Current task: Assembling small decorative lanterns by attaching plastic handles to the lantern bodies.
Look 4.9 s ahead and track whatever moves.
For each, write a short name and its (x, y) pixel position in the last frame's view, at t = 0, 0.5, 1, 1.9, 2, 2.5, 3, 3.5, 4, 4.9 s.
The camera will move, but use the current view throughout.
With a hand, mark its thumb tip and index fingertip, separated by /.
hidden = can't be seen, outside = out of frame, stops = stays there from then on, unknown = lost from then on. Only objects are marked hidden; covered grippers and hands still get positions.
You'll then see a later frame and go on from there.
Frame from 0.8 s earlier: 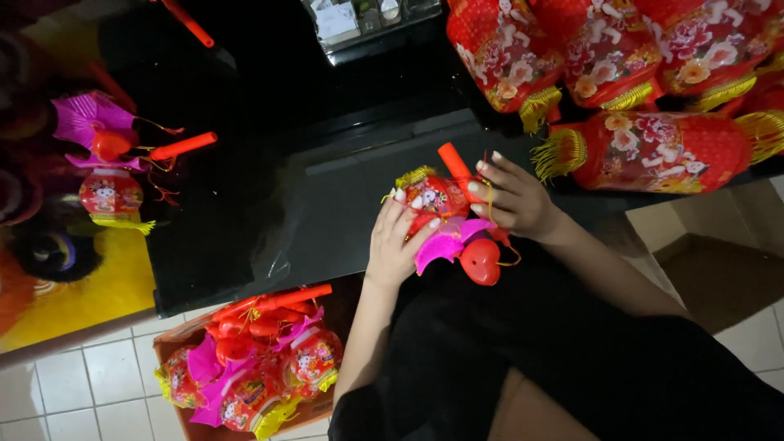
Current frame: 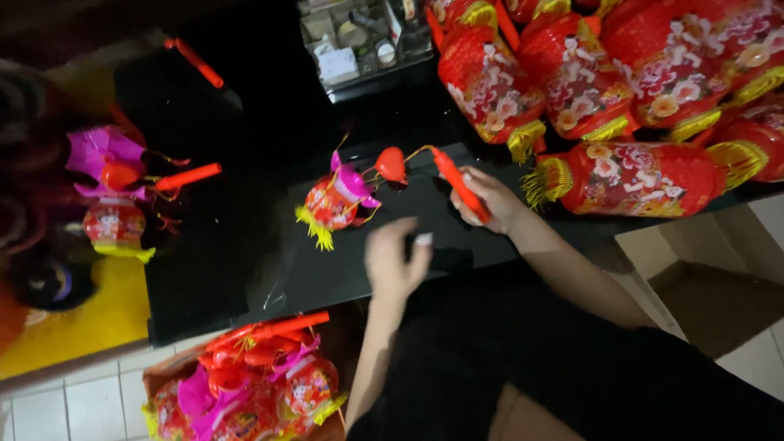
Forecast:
red plastic handle tube: (461, 185) (448, 198) (432, 181) (431, 184) (432, 183) (437, 187) (412, 220) (434, 143) (412, 175) (443, 152)
blue and white battery: hidden hidden hidden hidden hidden hidden (391, 179) (380, 191) (371, 181) (360, 151)
blue and white battery: hidden hidden hidden hidden hidden hidden hidden (415, 183) (412, 183) (428, 144)
left hand: (426, 235)/(411, 226) (440, 190)/(440, 172) (418, 188)/(412, 168) (416, 185)/(414, 166) (417, 185)/(415, 166) (397, 171)/(401, 159) (385, 169)/(395, 158) (399, 165)/(412, 158) (393, 162)/(400, 154) (398, 173)/(394, 150)
right hand: (466, 175)/(451, 173) (461, 197)/(449, 187) (475, 182)/(468, 174) (471, 182)/(473, 200) (469, 184)/(474, 195) (456, 206)/(465, 198) (422, 242)/(422, 240) (454, 124)/(454, 117) (403, 192)/(402, 161) (432, 150)/(431, 132)

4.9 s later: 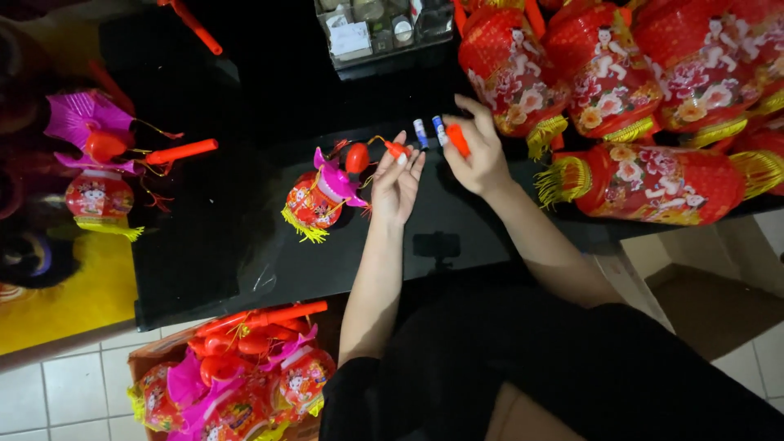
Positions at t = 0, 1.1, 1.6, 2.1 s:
red plastic handle tube: (457, 140) (442, 172) (443, 160) (447, 168)
right hand: (446, 137)/(447, 117) (455, 185)/(458, 175) (480, 158)/(467, 161) (458, 181)/(468, 186)

